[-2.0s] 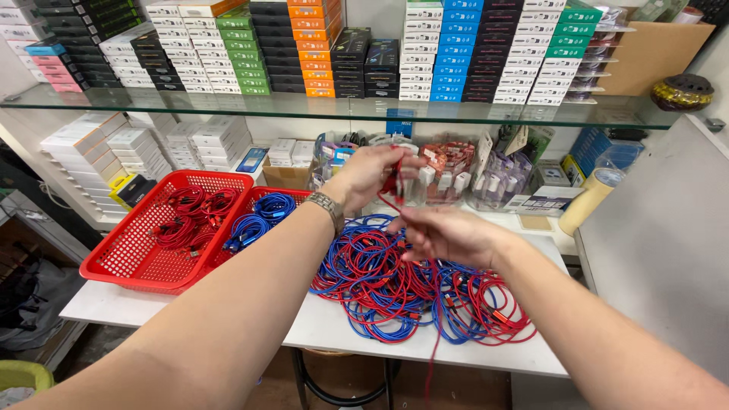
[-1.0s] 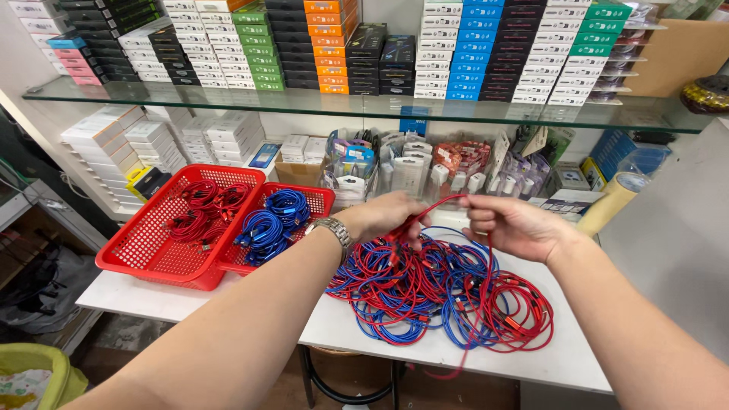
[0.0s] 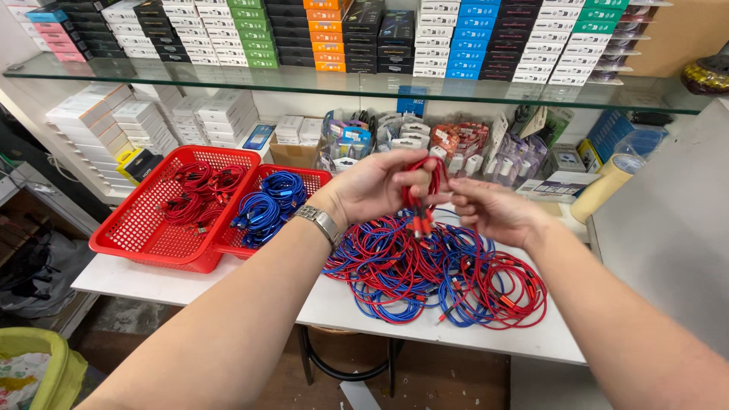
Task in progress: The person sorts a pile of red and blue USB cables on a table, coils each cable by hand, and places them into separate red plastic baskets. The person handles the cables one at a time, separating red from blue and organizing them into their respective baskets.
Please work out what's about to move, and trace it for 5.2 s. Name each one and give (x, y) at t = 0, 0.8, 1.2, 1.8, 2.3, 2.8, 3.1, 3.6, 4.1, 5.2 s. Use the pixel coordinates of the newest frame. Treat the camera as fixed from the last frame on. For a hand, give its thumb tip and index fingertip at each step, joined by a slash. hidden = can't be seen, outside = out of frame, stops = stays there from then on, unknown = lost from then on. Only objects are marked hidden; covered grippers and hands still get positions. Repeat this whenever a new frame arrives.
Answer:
red USB cable: (423, 189) (429, 190) (409, 164) (420, 169) (422, 178) (429, 188) (437, 196) (413, 183) (358, 188) (199, 213)
left hand: (419, 147)/(425, 164) (436, 161)/(433, 182) (406, 131)/(415, 138) (419, 148)/(422, 170) (422, 139)/(424, 160) (432, 151)/(436, 182) (449, 159)/(438, 179) (407, 167)/(407, 165) (364, 185)/(359, 168) (198, 214)/(195, 212)
right hand: (452, 180)/(446, 189) (476, 167)/(466, 176) (407, 204)/(396, 206) (426, 169)/(437, 165) (425, 170)/(429, 151) (437, 179)/(436, 179) (443, 184)/(432, 184) (433, 168)/(422, 172) (366, 179)/(357, 179) (218, 214)/(223, 206)

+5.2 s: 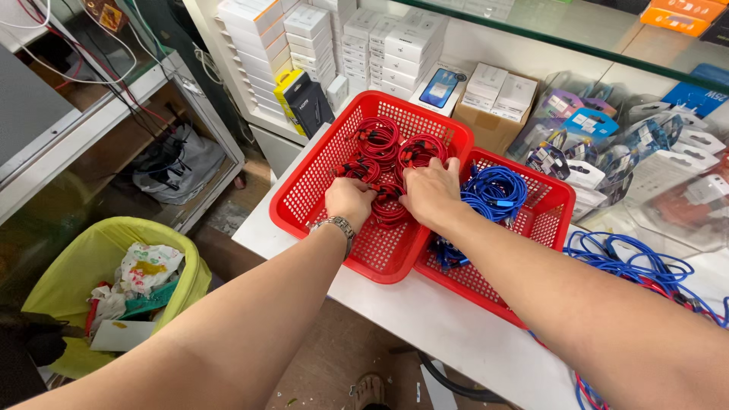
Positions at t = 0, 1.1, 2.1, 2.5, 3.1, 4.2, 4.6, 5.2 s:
red USB cable: (388, 203) (424, 228) stops
left hand: (375, 192)/(369, 187) (685, 227)/(676, 222) (674, 356)/(647, 316) outside (596, 218)/(599, 200) outside outside outside
right hand: (402, 203)/(411, 193) (691, 250)/(685, 242) outside outside outside outside outside outside

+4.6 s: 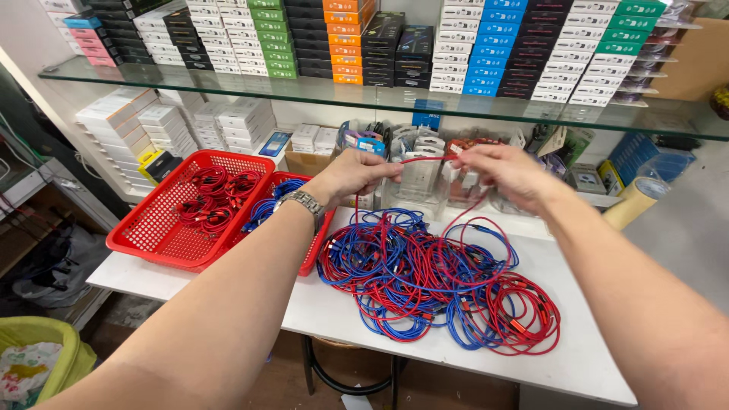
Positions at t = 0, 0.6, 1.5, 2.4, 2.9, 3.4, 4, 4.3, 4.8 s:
red USB cable: (424, 159) (398, 176) (333, 169) (338, 128) (369, 178) (287, 123) (367, 210) (351, 175) (325, 171)
left hand: (400, 169)/(398, 183) (385, 179)/(379, 203) (334, 120)/(345, 124) (314, 99)/(324, 88) (353, 149)/(353, 161) (305, 121)/(306, 118) (367, 191)/(362, 201) (326, 149)/(320, 159) (333, 153)/(344, 157)
right hand: (465, 158)/(456, 167) (424, 177)/(421, 187) (352, 232)/(348, 241) (368, 214)/(360, 218) (418, 151)/(409, 153) (415, 207)/(403, 215) (462, 126)/(452, 118) (443, 175)/(442, 179) (386, 216)/(387, 233)

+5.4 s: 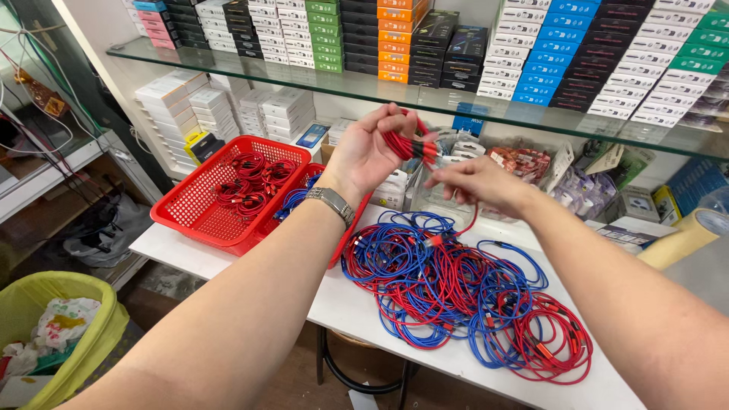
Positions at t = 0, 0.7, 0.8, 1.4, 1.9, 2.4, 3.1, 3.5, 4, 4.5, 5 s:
red USB cable: (408, 137) (416, 201) (417, 194) (443, 184) (471, 188) (458, 211) (379, 180) (275, 173) (246, 192) (252, 195) (258, 198)
left hand: (388, 102)/(392, 111) (418, 167)/(407, 181) (411, 157)/(405, 172) (422, 178)/(427, 181) (444, 181)/(449, 185) (441, 203)/(435, 205) (368, 185)/(367, 185) (264, 178)/(264, 176) (247, 198)/(243, 196) (276, 165)/(264, 159) (370, 183)/(366, 183)
right hand: (439, 177)/(430, 188) (431, 173)/(421, 172) (433, 169)/(420, 177) (476, 174)/(467, 169) (485, 181)/(467, 179) (471, 201)/(461, 180) (393, 175)/(389, 180) (296, 165)/(293, 171) (262, 186)/(265, 183) (279, 168)/(284, 164) (394, 216)/(400, 217)

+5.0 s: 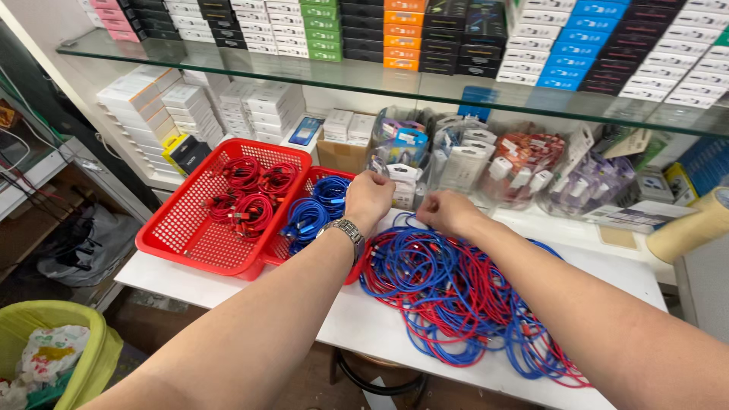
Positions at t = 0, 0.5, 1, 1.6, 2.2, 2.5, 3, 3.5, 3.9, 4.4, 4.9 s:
blue USB cable: hidden (489, 224) (551, 188) (538, 200) (595, 214) (562, 213) (540, 218) (478, 190) (442, 180) (433, 204) (507, 224)
left hand: (392, 184)/(387, 184) (481, 230)/(499, 214) (487, 189)/(489, 198) (476, 167)/(491, 198) (531, 219)/(527, 222) (560, 213)/(545, 214) (496, 195)/(492, 198) (465, 195)/(465, 217) (428, 185)/(435, 210) (435, 166)/(447, 165) (513, 190)/(535, 213)
right hand: (419, 218)/(425, 219) (505, 229)/(504, 238) (623, 191)/(616, 191) (598, 172)/(584, 194) outside/(706, 225) (577, 215)/(556, 225) (599, 221)/(593, 197) (531, 186)/(518, 178) (513, 146)/(504, 159) (442, 276)/(434, 292) (564, 185)/(552, 190)

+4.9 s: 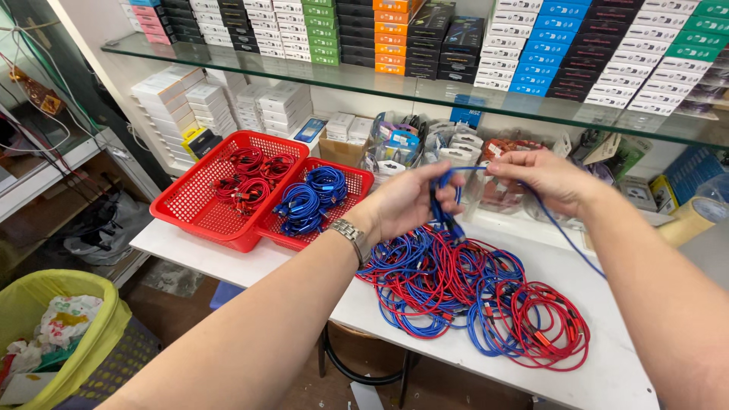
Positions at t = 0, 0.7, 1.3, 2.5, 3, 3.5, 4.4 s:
blue USB cable: (445, 199) (432, 206) (416, 203) (409, 144) (416, 189) (397, 164) (445, 189)
left hand: (444, 166)/(461, 185) (444, 180)/(448, 207) (426, 189)/(413, 204) (403, 104)/(416, 113) (419, 148)/(419, 175) (394, 133)/(405, 146) (448, 185)/(445, 176)
right hand: (495, 168)/(489, 174) (485, 165)/(481, 177) (450, 210)/(438, 222) (423, 215)/(413, 226) (474, 167)/(460, 172) (413, 185)/(395, 185) (444, 183)/(446, 182)

